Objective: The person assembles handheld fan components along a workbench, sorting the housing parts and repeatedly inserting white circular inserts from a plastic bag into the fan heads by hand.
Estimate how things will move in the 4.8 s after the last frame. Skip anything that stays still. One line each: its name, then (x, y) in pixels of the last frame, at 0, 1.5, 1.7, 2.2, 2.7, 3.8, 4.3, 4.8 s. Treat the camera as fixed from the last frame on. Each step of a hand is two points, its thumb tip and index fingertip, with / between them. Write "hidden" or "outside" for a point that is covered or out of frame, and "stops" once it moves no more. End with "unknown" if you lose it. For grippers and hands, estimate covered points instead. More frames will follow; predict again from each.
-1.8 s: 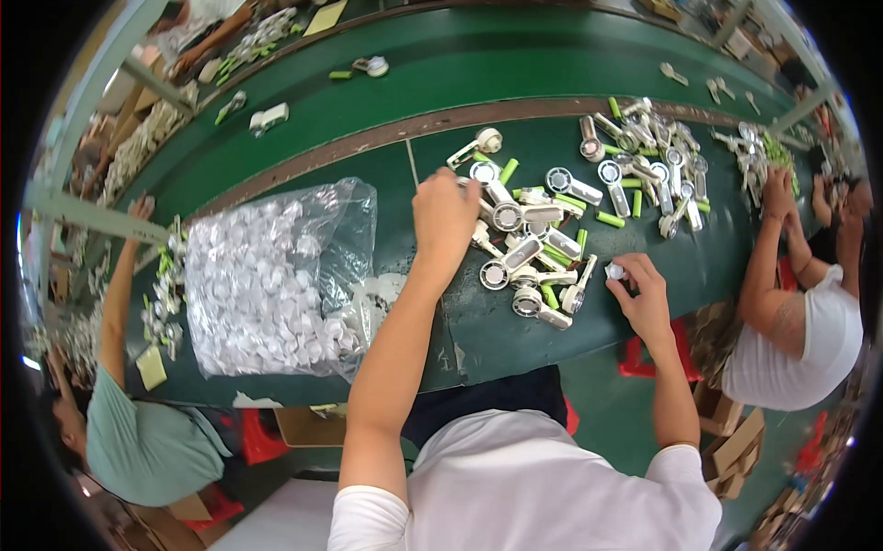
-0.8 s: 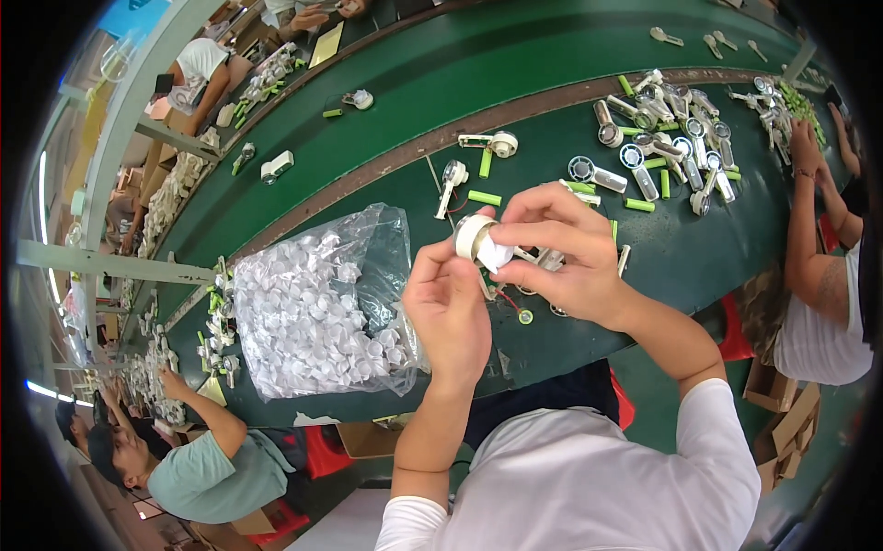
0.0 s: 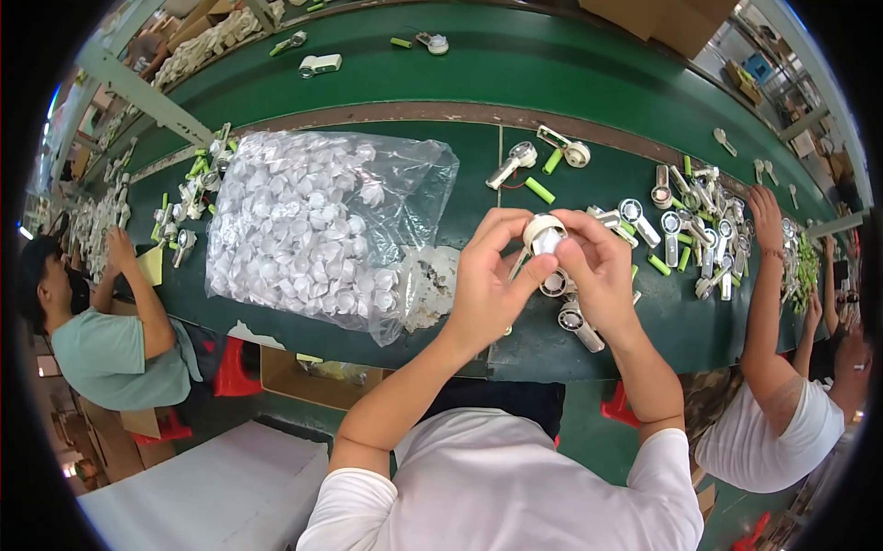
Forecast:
white handheld fan with green battery: (539, 237) (444, 13) stops
white handheld fan with green battery: (515, 161) (515, 161) (506, 148) (504, 152) (573, 174) (539, 250) (516, 148) (545, 27)
white circular insert: hidden hidden hidden hidden (609, 237) (554, 267) (527, 138) hidden
left hand: (553, 265)/(542, 227) (451, 148)/(442, 142) (496, 151)/(486, 130) (498, 154)/(499, 131) (563, 194)/(565, 157) (562, 285)/(549, 242) (502, 226)/(466, 192) (408, 278)/(389, 247)
right hand: (557, 247)/(547, 219) (429, 263)/(435, 256) (431, 276)/(437, 270) (437, 292)/(441, 279) (591, 256)/(618, 226) (570, 284)/(568, 224) (541, 134)/(531, 138) (371, 224)/(359, 190)

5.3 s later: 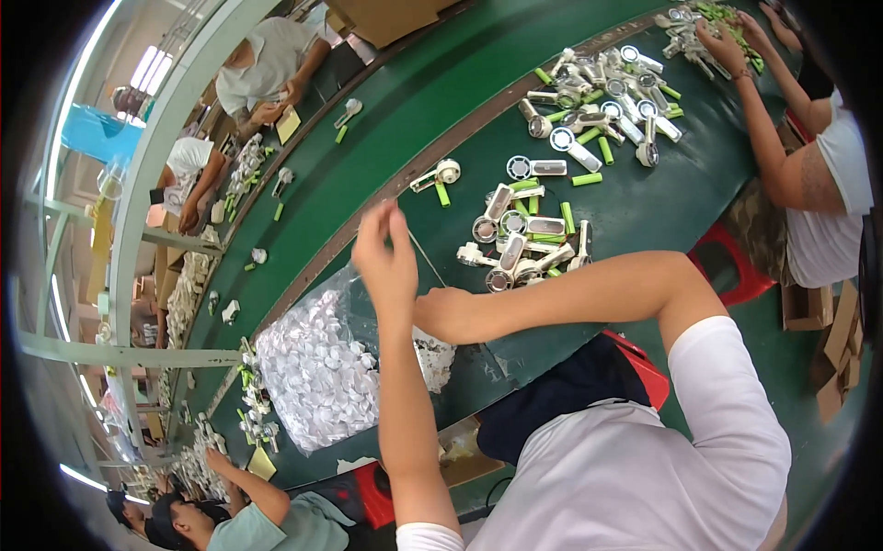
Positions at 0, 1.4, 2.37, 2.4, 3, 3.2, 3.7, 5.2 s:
white handheld fan with green battery: (439, 174) hidden hidden hidden (419, 314) (412, 326) (412, 251) hidden
white handheld fan with green battery: (475, 256) (475, 256) (475, 256) (475, 256) (475, 256) (475, 256) hidden (450, 238)
white circular insert: hidden hidden hidden hidden (443, 311) (434, 326) (409, 238) hidden
left hand: (396, 217)/(390, 207) (374, 199)/(365, 188) (369, 291)/(367, 267) (371, 289)/(368, 266) (450, 325)/(406, 300) (444, 340)/(408, 310) (420, 313)/(404, 300) (451, 231)/(432, 222)
right hand: (434, 328)/(433, 323) (416, 228)/(418, 215) (387, 296)/(397, 281) (387, 297)/(397, 281) (464, 319)/(439, 291) (456, 331)/(423, 291) (413, 241)/(414, 222) (432, 355)/(424, 343)

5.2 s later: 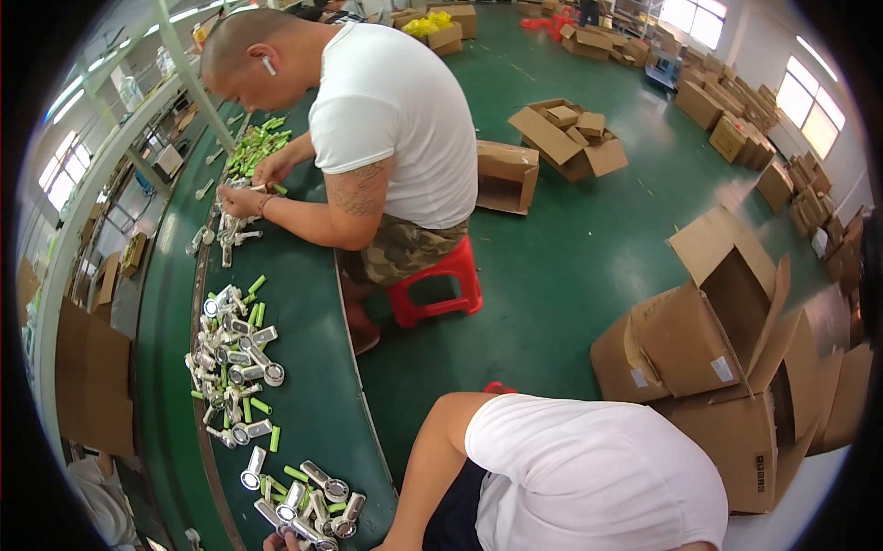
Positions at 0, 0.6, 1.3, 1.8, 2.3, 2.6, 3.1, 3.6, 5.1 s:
white handheld fan with green battery: (290, 539) outside outside outside outside outside outside outside outside
left hand: (286, 533)/(277, 537) outside outside outside outside outside outside outside outside
right hand: outside outside outside outside outside outside outside outside (337, 534)/(321, 539)

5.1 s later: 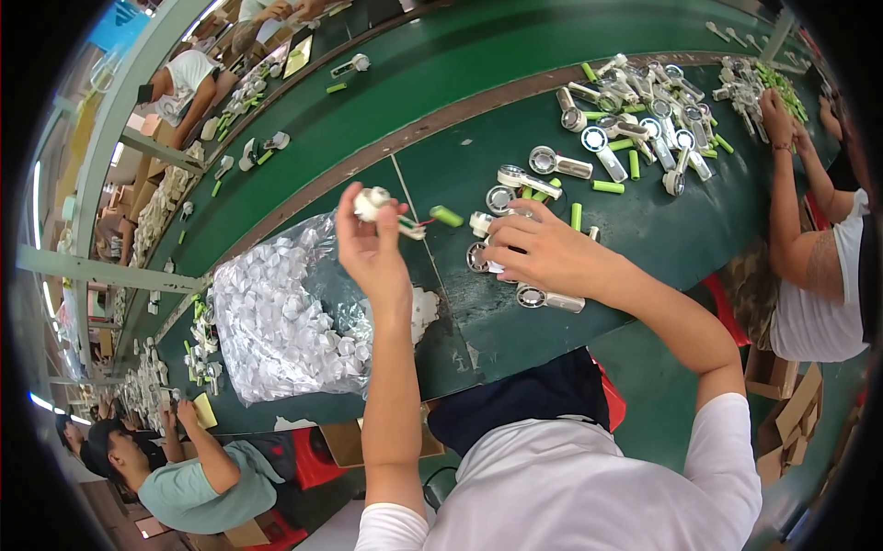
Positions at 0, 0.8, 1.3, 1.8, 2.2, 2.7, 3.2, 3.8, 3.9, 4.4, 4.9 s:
white handheld fan with green battery: (378, 209) (408, 261) (396, 269) (393, 292) (395, 153) (367, 76) stops
white handheld fan with green battery: (481, 258) (481, 258) (481, 258) (481, 258) (481, 258) (481, 258) (481, 258) (394, 232) (385, 243) (416, 263) (422, 269)
white circular insert: hidden (431, 257) (428, 268) (437, 292) (398, 135) hidden hidden hidden hidden hidden hidden
left hand: (387, 205)/(366, 186) (453, 273)/(426, 221) (450, 276)/(431, 236) (451, 310)/(422, 265) (403, 282)/(375, 262) (355, 388)/(346, 380) (462, 277)/(445, 247) (407, 242)/(405, 216) (377, 255)/(391, 238) (428, 279)/(406, 219) (437, 279)/(423, 238)
right hand: (503, 278)/(493, 259) (437, 279)/(432, 247) (445, 284)/(428, 256) (441, 298)/(417, 255) (414, 162)/(425, 130) (379, 359)/(366, 351) (426, 345)/(424, 335) (449, 360)/(438, 348) (456, 365)/(445, 354) (457, 284)/(445, 248) (455, 289)/(442, 264)

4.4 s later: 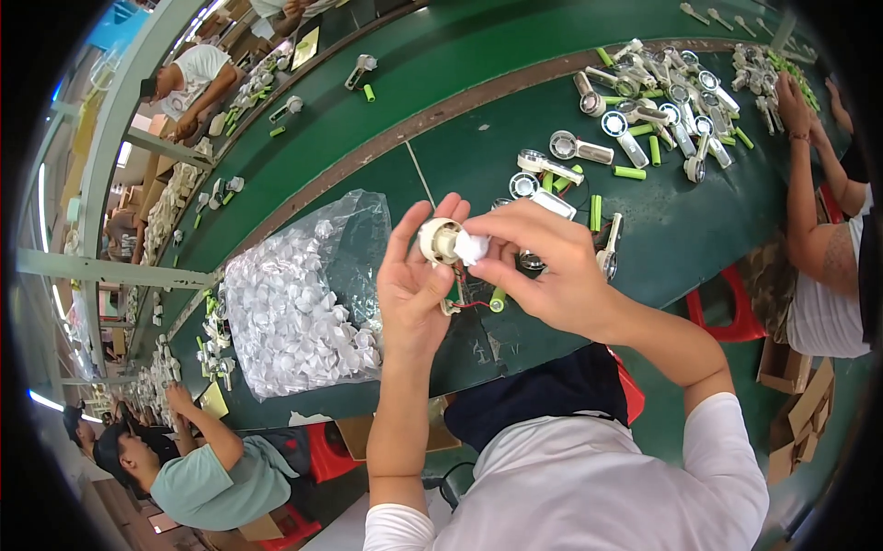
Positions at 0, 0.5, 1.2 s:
white handheld fan with green battery: (440, 248) (448, 254) (469, 263)
white circular insert: (470, 248) (467, 257) (487, 270)
left hand: (451, 265)/(427, 203) (461, 266)/(444, 224) (493, 292)/(470, 246)
right hand: (482, 270)/(470, 232) (479, 276)/(465, 249) (489, 277)/(468, 231)

